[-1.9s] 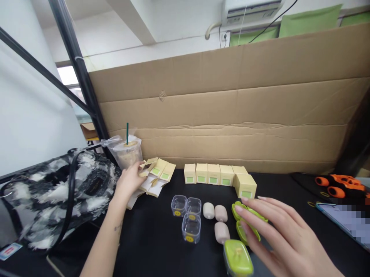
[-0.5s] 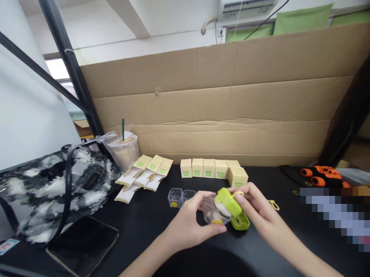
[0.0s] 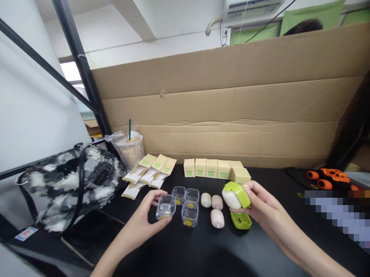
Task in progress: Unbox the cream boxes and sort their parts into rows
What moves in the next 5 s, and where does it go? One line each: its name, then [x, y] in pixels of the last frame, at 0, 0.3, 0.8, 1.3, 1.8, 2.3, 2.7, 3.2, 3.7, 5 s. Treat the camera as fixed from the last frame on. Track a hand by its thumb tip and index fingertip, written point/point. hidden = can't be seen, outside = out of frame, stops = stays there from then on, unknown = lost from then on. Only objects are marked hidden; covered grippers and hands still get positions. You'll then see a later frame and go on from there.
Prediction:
green plastic lid: [238, 193] [237, 196] [232, 196] [225, 200] [223, 207] [227, 210] [227, 212] [236, 192] [242, 191] [239, 245]
clear plastic cup: [166, 208] [170, 215] [174, 206] stops
white egg-shaped piece: [232, 200] [231, 202] [226, 202] [217, 200] [216, 212] [222, 217] [222, 218] [209, 199] [208, 212] [207, 215]
left hand: [168, 216]/[168, 197] [169, 222]/[168, 200] [188, 205]/[184, 191] [225, 195]/[221, 198] [233, 220]/[220, 198] [239, 226]/[221, 188] [239, 229]/[227, 191] [217, 211]/[210, 195] [208, 220]/[212, 210] [215, 229]/[215, 210]
right hand: [244, 186]/[242, 196] [244, 188]/[242, 198] [238, 190]/[236, 196] [230, 212]/[227, 194] [231, 223]/[228, 214] [240, 230]/[235, 220] [240, 233]/[228, 212] [236, 202]/[238, 186] [242, 199]/[244, 184] [237, 253]/[228, 236]

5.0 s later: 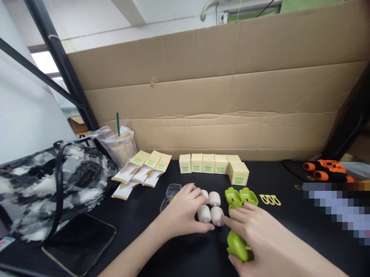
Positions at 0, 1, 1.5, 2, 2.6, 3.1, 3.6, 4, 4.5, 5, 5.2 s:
green plastic lid: [238, 245] [222, 213] [222, 209] [219, 213] [221, 211] [222, 226] [258, 206] [271, 229] [256, 213] stops
yellow plastic loop: hidden hidden hidden [228, 212] [229, 218] [229, 224] [218, 209] [229, 228] [229, 225] [267, 196] [278, 187]
left hand: [212, 229]/[212, 208] [221, 208]/[211, 204] [220, 213]/[215, 210] [221, 218]/[224, 215] [221, 213]/[227, 212] [230, 233]/[229, 225] [220, 212]/[213, 210] [226, 228]/[221, 226] [228, 227]/[221, 223] [231, 228]/[228, 225] [230, 229]/[230, 227]
right hand: [236, 254]/[226, 236] [228, 225]/[222, 198] [226, 202]/[226, 208] [226, 205]/[228, 216] [229, 209]/[220, 194] [228, 234]/[215, 211] [262, 216]/[251, 200] [282, 237]/[265, 220] [265, 224]/[265, 220] [242, 210]/[238, 212] [267, 184]/[272, 188]

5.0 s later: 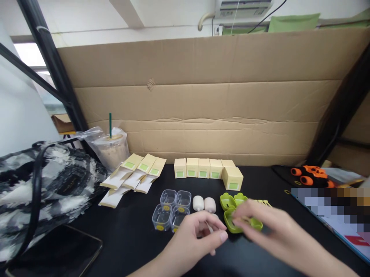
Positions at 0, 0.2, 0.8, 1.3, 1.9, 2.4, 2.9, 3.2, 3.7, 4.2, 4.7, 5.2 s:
yellow plastic loop: [263, 202] [272, 193] [274, 204] stops
cream box with green label: [232, 178] [232, 178] [232, 178] [231, 178] [236, 187] [229, 207] [227, 207] [224, 205] [213, 197] [212, 190] [214, 186] [209, 176]
green plastic lid: hidden hidden hidden hidden hidden hidden hidden hidden hidden hidden [228, 200] [239, 207]
left hand: [229, 238]/[225, 234] [227, 238]/[227, 235] [226, 239]/[226, 240] [226, 241]/[228, 240] [226, 213]/[220, 177] [219, 220]/[229, 198] [218, 219]/[228, 195] [218, 217]/[228, 195] [206, 205]/[216, 182] [208, 203]/[212, 211] [215, 210]/[228, 216] [202, 194]/[218, 197]
right hand: [239, 217]/[235, 219] [261, 190]/[265, 193] [271, 198]/[270, 202] [239, 183]/[233, 175] [244, 193]/[238, 171] [238, 212]/[228, 198] [239, 211]/[230, 199] [239, 212]/[231, 199] [236, 247]/[230, 233] [235, 213]/[224, 206] [222, 211]/[217, 198] [230, 202]/[226, 193]

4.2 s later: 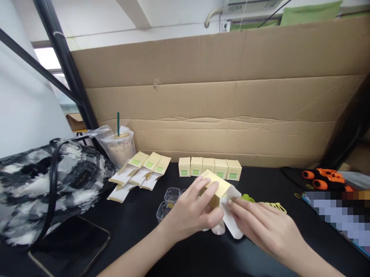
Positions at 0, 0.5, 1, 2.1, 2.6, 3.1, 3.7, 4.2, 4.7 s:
cream box with green label: [216, 190] [217, 186] [210, 175] [212, 188] [216, 193] [218, 193] [216, 193] [218, 195] [209, 195]
green plastic lid: hidden [233, 201] [244, 208] [243, 245] stops
clear plastic cup: hidden hidden [233, 194] [241, 258] stops
yellow plastic loop: hidden [237, 207] hidden [241, 241] stops
left hand: [211, 203]/[216, 211] [219, 210]/[232, 216] [206, 193]/[222, 198] [209, 183]/[204, 180] [211, 185]/[211, 187] [214, 187]/[207, 184] [219, 195]/[213, 187] [215, 186]/[211, 184] [214, 186]/[205, 175]
right hand: [239, 214]/[228, 206] [226, 212]/[221, 198] [234, 203]/[231, 194] [245, 217]/[233, 205] [245, 216]/[229, 215] [244, 223]/[231, 228] [245, 222]/[232, 230] [252, 246]/[222, 238] [245, 215]/[224, 209]

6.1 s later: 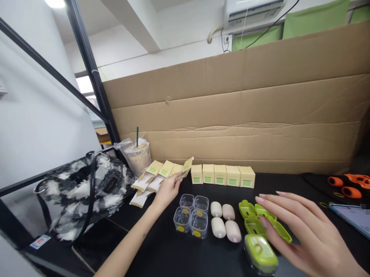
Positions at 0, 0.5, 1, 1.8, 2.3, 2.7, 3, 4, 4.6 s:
cream box with green label: [184, 168] [184, 177] [185, 173] stops
green plastic lid: [261, 250] [261, 250] [259, 249] [243, 225] [254, 203] [256, 205] [257, 208] [241, 216] [240, 229]
clear plastic cup: [261, 265] [261, 265] [260, 264] [231, 230] [230, 221] [182, 182] [172, 198] [179, 199] [179, 199]
pale pink egg-shaped piece: hidden hidden hidden hidden [246, 206] [249, 210] [251, 213] hidden [233, 235]
yellow plastic loop: [258, 246] [258, 246] [255, 234] [250, 216] hidden hidden hidden [250, 209] hidden
left hand: [181, 179]/[185, 173] [181, 188]/[182, 182] [181, 181]/[188, 171] [246, 249]/[240, 212] [233, 225]/[232, 204] [190, 189]/[182, 177] [175, 205]/[174, 192] [238, 209]/[240, 220] [256, 249]/[245, 212]
right hand: [268, 216]/[256, 203] [261, 225]/[246, 216] [267, 248]/[263, 245] [250, 220]/[245, 219] [258, 200]/[250, 202] [258, 199]/[249, 200] [259, 202]/[249, 203] [250, 217]/[242, 204] [252, 249]/[236, 225]

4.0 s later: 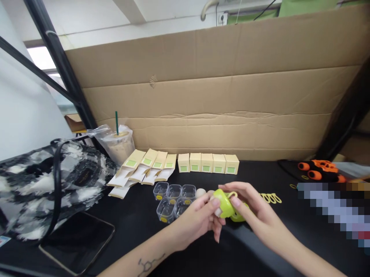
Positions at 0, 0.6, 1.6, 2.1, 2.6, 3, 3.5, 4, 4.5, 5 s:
green plastic lid: [223, 203] [222, 215] [223, 220] [235, 226] [247, 201] [250, 200] [251, 200] [235, 209] [221, 211] [218, 215]
pale pink egg-shaped piece: hidden [215, 220] [218, 226] [225, 232] [218, 208] [211, 178] [211, 187] stops
yellow plastic loop: [232, 195] hidden hidden [241, 218] [262, 201] [264, 200] [265, 200] [243, 209] [231, 209] [226, 214]
left hand: [221, 196]/[223, 206] [235, 232]/[228, 198] [229, 242]/[230, 206] [237, 253]/[234, 213] [225, 215]/[217, 201] [217, 183]/[213, 179] [216, 186]/[209, 188] [236, 212]/[232, 213] [229, 220]/[230, 216] [227, 216]/[224, 213]
right hand: [231, 203]/[225, 192] [231, 231]/[218, 212] [237, 239]/[213, 217] [238, 254]/[224, 216] [240, 210]/[243, 188] [240, 205]/[244, 186] [241, 206]/[244, 187] [229, 220]/[231, 202] [227, 223]/[227, 207] [227, 209]/[229, 215]

